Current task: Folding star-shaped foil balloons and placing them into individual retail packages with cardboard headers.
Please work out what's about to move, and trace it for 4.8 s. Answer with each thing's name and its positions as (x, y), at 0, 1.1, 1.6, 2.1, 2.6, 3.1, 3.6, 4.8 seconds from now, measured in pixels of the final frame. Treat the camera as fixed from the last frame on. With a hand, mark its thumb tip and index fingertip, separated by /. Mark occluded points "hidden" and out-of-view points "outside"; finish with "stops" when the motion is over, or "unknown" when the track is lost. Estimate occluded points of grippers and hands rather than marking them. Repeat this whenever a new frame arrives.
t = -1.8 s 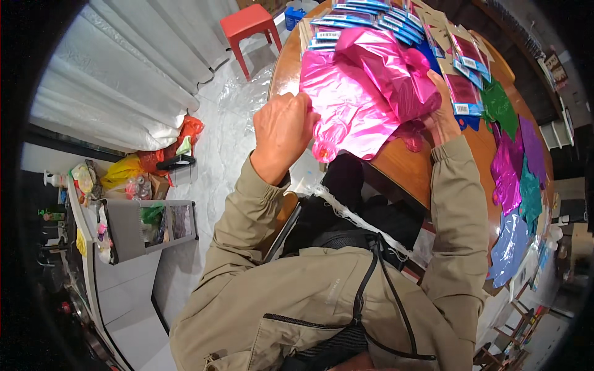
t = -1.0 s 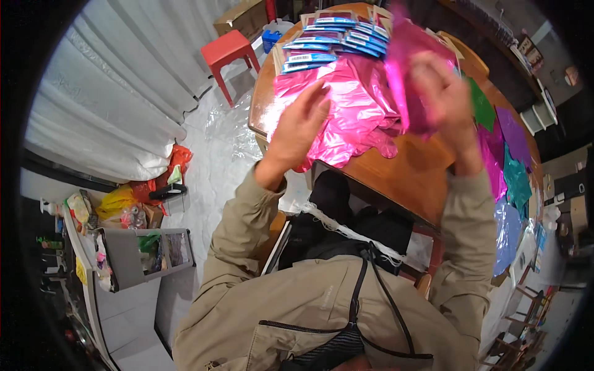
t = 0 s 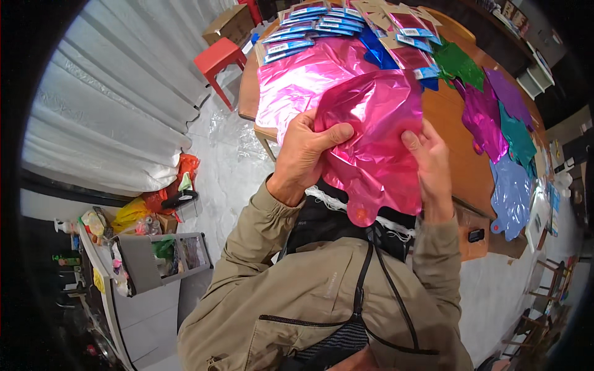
pink foil balloon: (373, 144) (424, 156) (435, 159) (442, 136) (425, 122) stops
left hand: (349, 126)/(346, 112) (375, 138)/(371, 133) (386, 138)/(379, 140) (418, 163)/(423, 152) (422, 156)/(426, 145) (413, 149)/(420, 135) (383, 39)/(380, 55) (373, 45)/(362, 50)
right hand: (405, 132)/(408, 121) (440, 152)/(448, 156) (445, 151)/(447, 157) (454, 122)/(457, 122) (392, 74)/(393, 65) (399, 65)/(397, 65) (404, 64)/(401, 68) (377, 65)/(380, 55)

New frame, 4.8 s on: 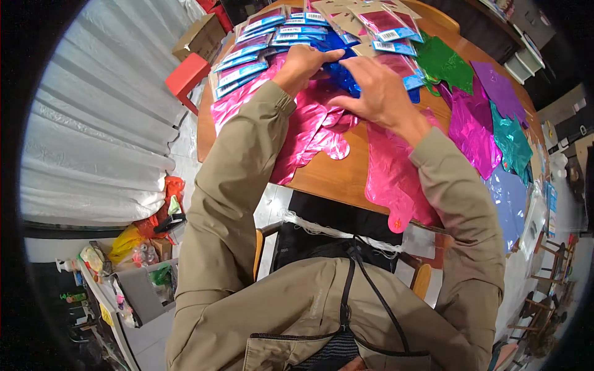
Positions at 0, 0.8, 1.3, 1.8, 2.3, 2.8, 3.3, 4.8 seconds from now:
dark blue foil balloon: (339, 67) (338, 60) (360, 27) (377, 104) (412, 123) (419, 151) (426, 187) (434, 165)
left hand: (339, 55)/(328, 62) (330, 35)/(335, 53) (332, 45)/(333, 58) (353, 41)/(373, 64) (372, 111)/(374, 108) (382, 144)/(377, 132) (375, 127)/(370, 123) (391, 105)/(380, 105)
right hand: (343, 82)/(347, 69) (342, 62)/(344, 59) outside (373, 82)/(381, 77) (404, 177)/(416, 167) (455, 158)/(451, 149) (451, 166)/(451, 176) (459, 156)/(461, 164)

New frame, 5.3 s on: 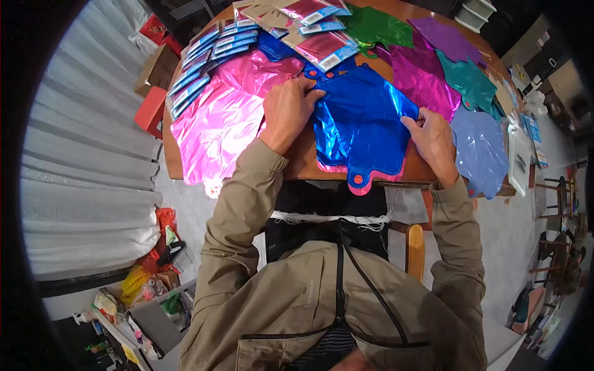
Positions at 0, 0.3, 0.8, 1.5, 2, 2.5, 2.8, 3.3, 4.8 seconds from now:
dark blue foil balloon: (360, 121) (378, 120) (388, 133) stops
magenta foil balloon: (422, 79) (422, 79) (417, 71) (436, 80) (444, 76) (537, 68) (446, 48) (384, 84) (374, 132)
left hand: (320, 95)/(309, 92) (360, 111)/(358, 85) (370, 136)/(374, 117) (371, 131)/(372, 112) (411, 96)/(416, 86) (418, 102)/(419, 93) (374, 16)/(407, 43) (362, 65)/(360, 59) (380, 126)/(386, 109)
right hand: (405, 119)/(420, 127) (405, 120)/(419, 128) (421, 98)/(425, 92) (457, 70)/(452, 72) (462, 69)/(458, 68) (536, 66)/(532, 60) (440, 79)/(431, 69) (428, 96)/(428, 92) (414, 108)/(424, 108)

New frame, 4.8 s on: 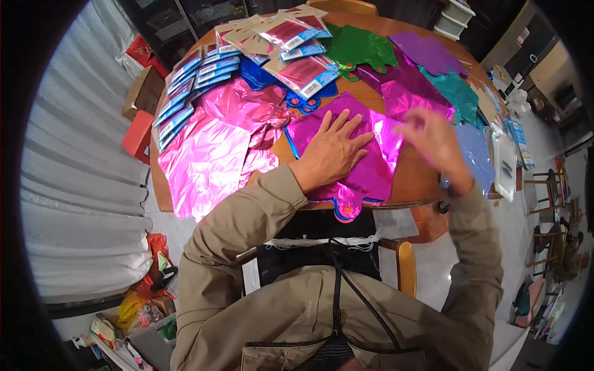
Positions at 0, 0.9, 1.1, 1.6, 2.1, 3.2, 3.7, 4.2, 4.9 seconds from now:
green foil balloon: (360, 46) (347, 45) (350, 46) (357, 44) (376, 49) (392, 106) (353, 135) (355, 139) (345, 125)
left hand: (363, 151)/(369, 133) (359, 151)/(364, 130) (353, 109)/(349, 93) (353, 52)/(347, 54) (339, 54)/(332, 54) (366, 59)/(371, 79) (327, 109)/(331, 99) (303, 125)/(302, 117) (347, 123)/(350, 103)
right hand: (396, 131)/(407, 129) (362, 50)/(364, 53) (367, 53)/(368, 57) (364, 51)/(367, 58) (393, 27)/(390, 31) (362, 137)/(368, 140) (407, 153)/(416, 133) (393, 149)/(396, 136) (456, 171)/(460, 167)

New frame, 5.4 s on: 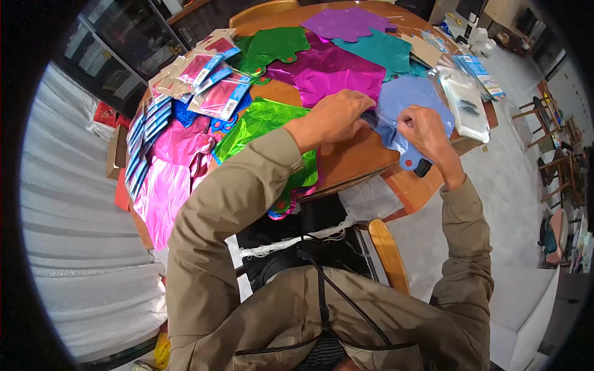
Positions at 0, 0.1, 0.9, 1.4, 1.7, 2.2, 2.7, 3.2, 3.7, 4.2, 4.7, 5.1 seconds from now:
light blue foil balloon: (410, 109) (408, 112) (405, 117) (453, 92) (476, 83) (469, 113) (491, 99) (344, 120) (291, 104) (269, 134) (268, 149) (289, 157)
light blue foil balloon: hidden hidden hidden (399, 111) (402, 99) (398, 104) (404, 108) stops
left hand: (362, 122)/(371, 106) (358, 123)/(366, 105) (391, 114)/(387, 118) (378, 118)/(375, 123) (370, 116)/(371, 123) (365, 116)/(366, 125) (373, 112)/(364, 114) (315, 95)/(322, 94) (255, 106)/(262, 110) (235, 120)/(231, 127) (236, 138)/(226, 138) (275, 98)/(267, 90)
right hand: (404, 124)/(406, 125) (407, 124)/(408, 124) (414, 117)/(410, 119) (479, 87)/(470, 87) (519, 80)/(512, 70) (482, 110)/(482, 113) (489, 93)/(497, 104) (331, 163)/(320, 146) (348, 103)/(352, 108) (317, 124)/(333, 134) (325, 128)/(343, 126) (375, 67)/(376, 58)

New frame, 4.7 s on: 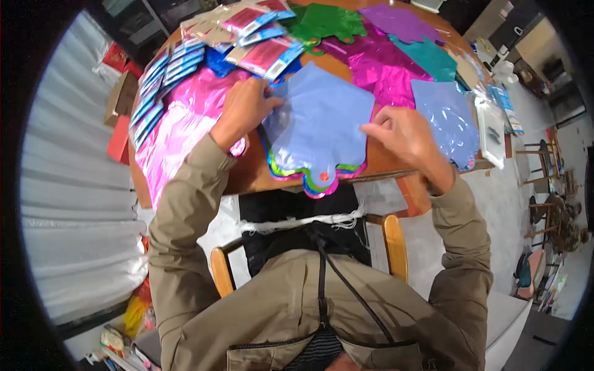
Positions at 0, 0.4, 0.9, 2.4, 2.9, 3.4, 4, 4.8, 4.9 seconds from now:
light blue foil balloon: (317, 121) (339, 135) stops
teal foil balloon: (427, 58) (427, 58) (425, 54) (436, 53) (441, 56) (502, 52) (442, 60) (329, 89) (313, 104)
left hand: (278, 101)/(265, 98) (336, 72)/(330, 62) (386, 79)/(392, 68) (421, 51)/(413, 44) (417, 50)/(416, 54) (400, 56)/(396, 61) (412, 32)/(408, 37) (288, 71)/(283, 64) (276, 86)/(271, 78)
right hand: (377, 117)/(393, 121) (423, 73)/(425, 65) (422, 63)/(426, 61) (440, 57)/(438, 58) (451, 56)/(449, 55) (525, 71)/(521, 65) (425, 69)/(425, 65) (374, 100)/(376, 99) (364, 111)/(366, 110)

